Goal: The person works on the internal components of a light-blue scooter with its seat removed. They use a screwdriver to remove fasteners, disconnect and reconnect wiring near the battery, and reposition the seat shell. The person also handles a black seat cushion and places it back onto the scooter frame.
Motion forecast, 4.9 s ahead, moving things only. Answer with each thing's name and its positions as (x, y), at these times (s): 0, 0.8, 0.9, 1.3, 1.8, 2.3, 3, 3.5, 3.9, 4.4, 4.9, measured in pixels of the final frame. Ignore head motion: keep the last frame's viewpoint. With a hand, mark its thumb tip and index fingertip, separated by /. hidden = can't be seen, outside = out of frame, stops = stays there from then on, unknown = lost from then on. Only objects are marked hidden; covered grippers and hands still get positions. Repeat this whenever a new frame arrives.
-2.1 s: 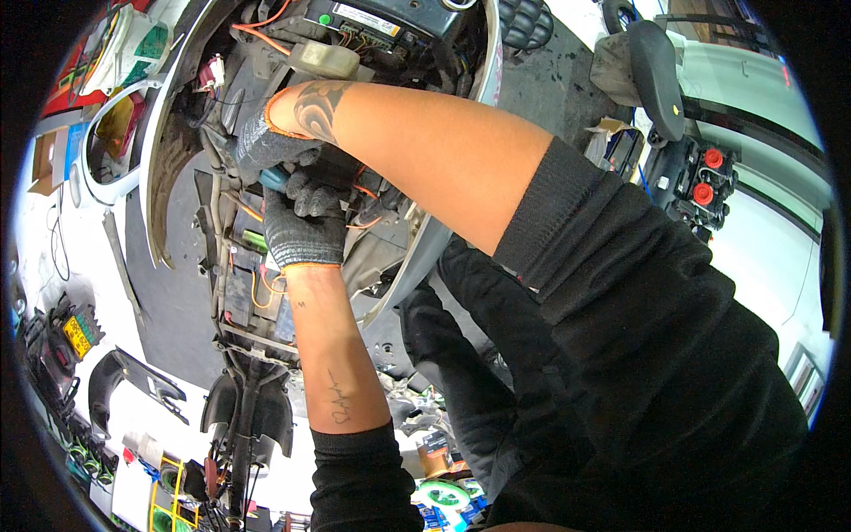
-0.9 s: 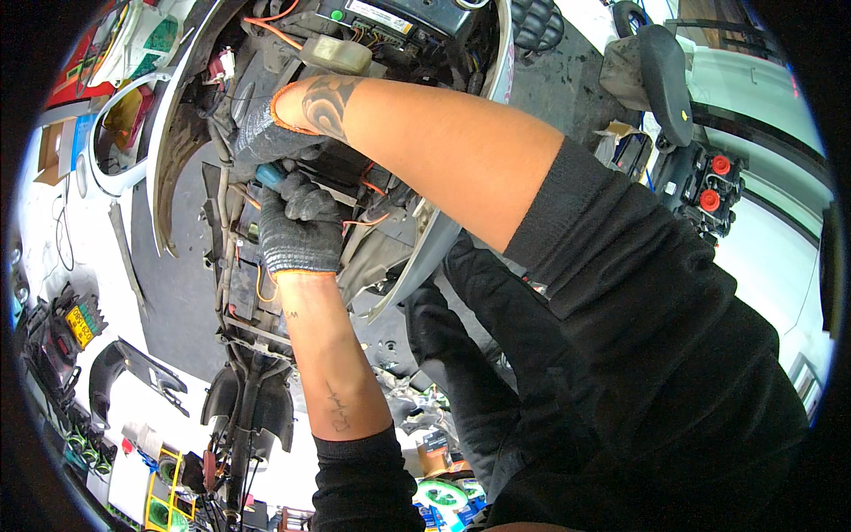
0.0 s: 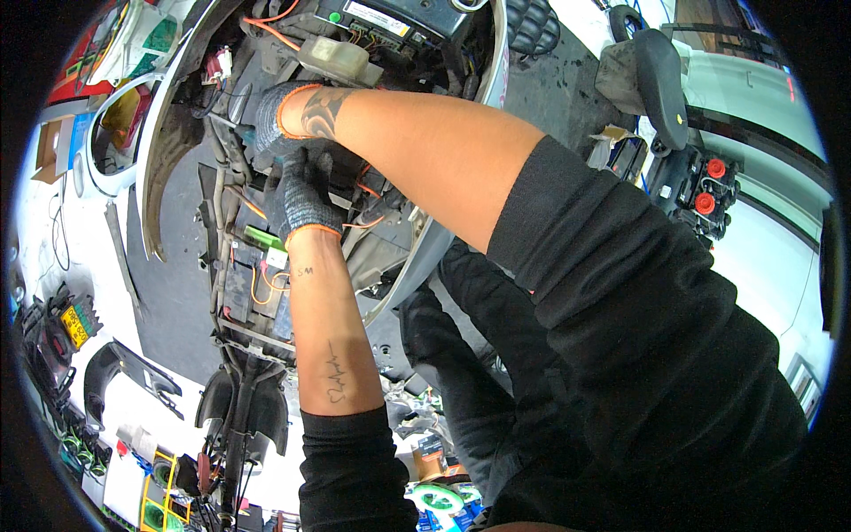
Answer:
teal-handled screwdriver: (253, 136) (252, 145) (249, 149) (269, 145) (271, 143) (256, 129) (240, 153) (242, 153) (245, 154) stops
left hand: (296, 151)/(288, 148) (267, 174)/(279, 162) (282, 168)/(288, 157) (295, 156)/(305, 144) (300, 161)/(293, 160) (298, 162)/(290, 164) (203, 154)/(192, 143) (203, 163)/(199, 132) (208, 133)/(201, 107) (209, 138)/(203, 117) (206, 137)/(200, 121)
right hand: (262, 151)/(276, 130) (270, 162)/(275, 155) (269, 163)/(274, 154) (282, 149)/(291, 137) (283, 162)/(290, 146) (268, 163)/(279, 135) (263, 175)/(275, 156) (269, 174)/(280, 156) (272, 173)/(282, 157) (277, 171)/(286, 158) (282, 168)/(288, 156)

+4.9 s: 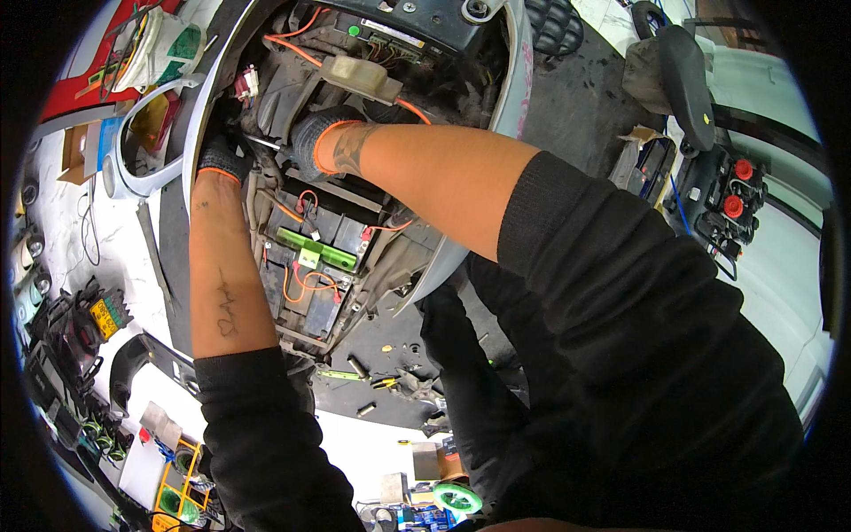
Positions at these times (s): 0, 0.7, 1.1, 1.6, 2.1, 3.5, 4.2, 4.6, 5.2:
teal-handled screwdriver: (283, 149) (408, 402) (473, 410) (475, 327) (451, 268) (441, 270) (491, 199) (529, 142) (486, 131)
black seat lock with cable: hidden hidden hidden hidden (206, 131) (239, 203) (270, 171) (208, 135) (209, 121)
left hand: (240, 136)/(233, 121) (288, 280)/(295, 273) (366, 324)/(370, 313) (258, 169)/(225, 165) (196, 120)/(180, 123) (219, 198)/(223, 192) (250, 159)/(248, 150) (218, 133)/(196, 131) (221, 118)/(199, 113)
right hand: (316, 166)/(321, 154) (455, 427)/(451, 390) (497, 422)/(500, 399) (492, 331)/(487, 317) (467, 262)/(458, 249) (456, 258)/(445, 246) (457, 233)/(448, 221) (528, 175)/(529, 156) (501, 217)/(496, 175)

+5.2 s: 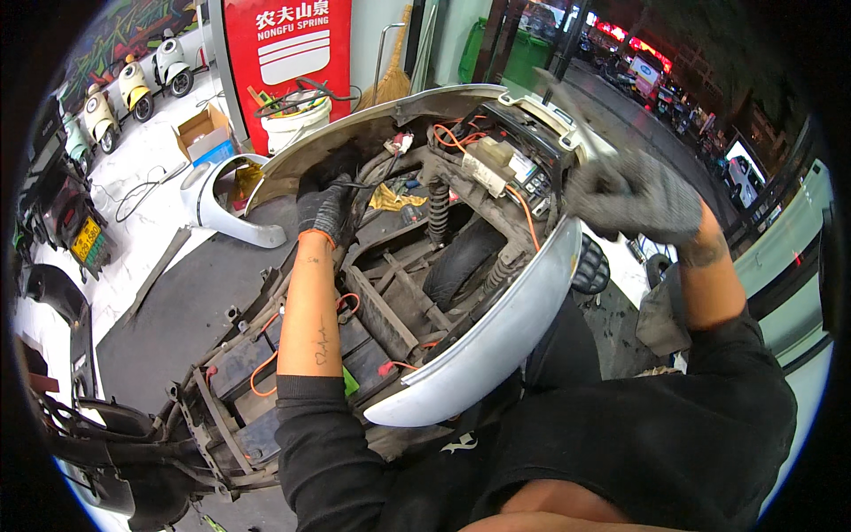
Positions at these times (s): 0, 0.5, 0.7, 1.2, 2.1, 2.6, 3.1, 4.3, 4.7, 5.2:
teal-handled screwdriver: (580, 133) (376, 120) (380, 117) (389, 131) (401, 139) (395, 141) (396, 141) (404, 170) stops
black seat lock with cable: (335, 173) (353, 173) (359, 182) (377, 177) (388, 183) (386, 176) (382, 181) (353, 183) stops
left hand: (346, 176)/(333, 164) (356, 182)/(350, 159) (361, 173)/(366, 165) (377, 185)/(376, 162) (392, 196)/(384, 166) (389, 188)/(381, 157) (385, 201)/(381, 154) (356, 198)/(347, 161) stops
right hand: (586, 223)/(576, 215) (389, 166)/(374, 157) (387, 160)/(369, 156) (391, 158)/(388, 146) (400, 169)/(395, 160) (395, 161)/(392, 149) (389, 158)/(402, 143) (410, 189)/(415, 188) (418, 190)/(416, 187) (402, 187)/(420, 197)

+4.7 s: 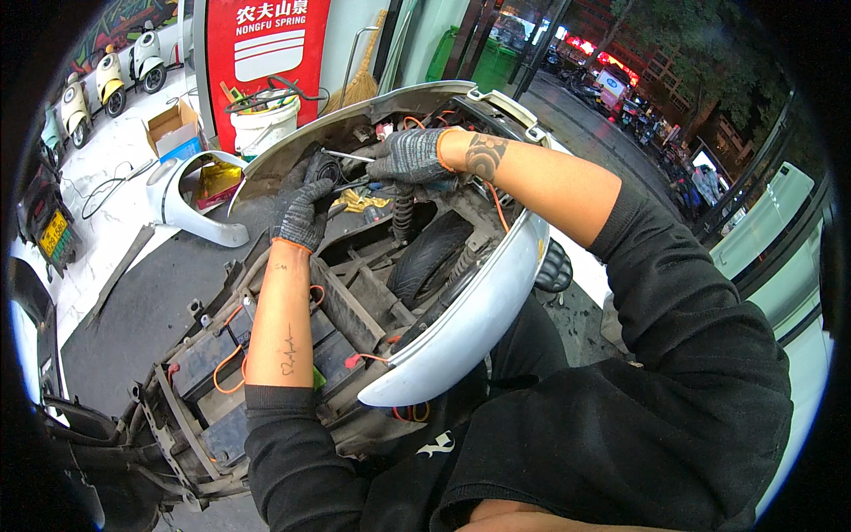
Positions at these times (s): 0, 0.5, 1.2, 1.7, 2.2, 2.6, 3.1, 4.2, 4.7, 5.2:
teal-handled screwdriver: (374, 161) (374, 163) (377, 176) (368, 191) (367, 192) (362, 196) (363, 194) (357, 192) (365, 178) (366, 177)
black seat lock with cable: (323, 170) (322, 169) (314, 159) (302, 166) (301, 167) (305, 162) (307, 166) (309, 160) stops
left hand: (328, 184)/(320, 154) (327, 186)/(318, 152) (321, 162)/(306, 150) (316, 162)/(300, 145) (312, 165)/(299, 147) (314, 163)/(303, 144) (317, 164)/(309, 146) (316, 159)/(300, 146) stops
right hand: (387, 180)/(384, 178) (372, 175)/(389, 186) (372, 187)/(353, 174) (362, 189)/(357, 182) (380, 205)/(363, 188) (357, 202)/(357, 190) (358, 207)/(361, 196) (370, 207)/(365, 195) (347, 181)/(367, 167) (359, 207)/(368, 196)

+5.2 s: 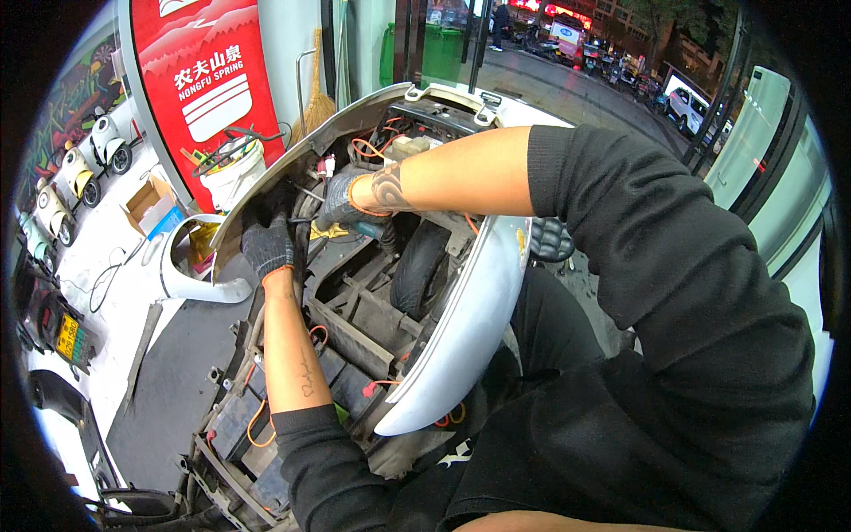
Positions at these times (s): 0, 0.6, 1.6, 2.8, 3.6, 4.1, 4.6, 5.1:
teal-handled screwdriver: (335, 207) (333, 205) (330, 198) (336, 197) (332, 188) (334, 198) (334, 198) (336, 190)
left hand: (279, 207)/(259, 199) (277, 207)/(259, 198) (275, 204)/(258, 198) (277, 201)/(250, 209) (286, 201)/(273, 222) (282, 202)/(267, 212) stops
right hand: (337, 239)/(344, 224) (365, 229)/(348, 218) (378, 240)/(347, 218) (397, 239)/(343, 209) (388, 227)/(348, 202) (364, 233)/(358, 218) (354, 224)/(350, 210) (352, 210)/(351, 193)

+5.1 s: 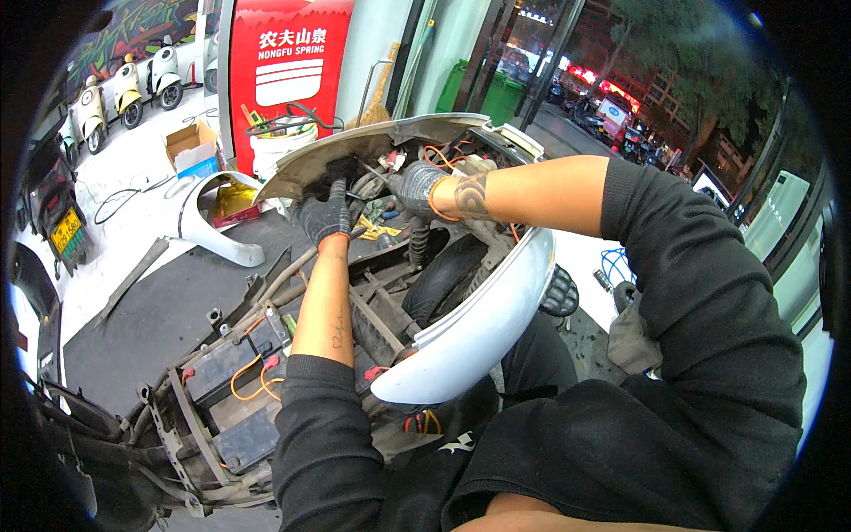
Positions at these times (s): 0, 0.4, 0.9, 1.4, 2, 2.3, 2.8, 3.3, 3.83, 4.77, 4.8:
teal-handled screwdriver: (394, 186) (391, 181) (389, 186) (391, 186) (390, 185) (389, 185) (387, 182) (387, 179) (386, 186) (411, 174) (414, 170)
left hand: (340, 180)/(320, 187) (340, 182)/(320, 187) (338, 185)/(321, 191) (344, 184)/(318, 189) (344, 182)/(319, 190) (345, 183)/(321, 191) (344, 183)/(324, 190) (344, 182)/(324, 189) (345, 181)/(323, 192) (340, 195)/(311, 201) (342, 198)/(312, 201)
right hand: (402, 208)/(404, 194) (409, 200)/(408, 189) (397, 209)/(397, 193) (385, 200)/(397, 202) (389, 203)/(397, 204) (391, 216)/(395, 198) (377, 198)/(385, 202) (387, 198)/(393, 194) (365, 180)/(365, 199) (395, 202)/(407, 198) (399, 194)/(413, 190)

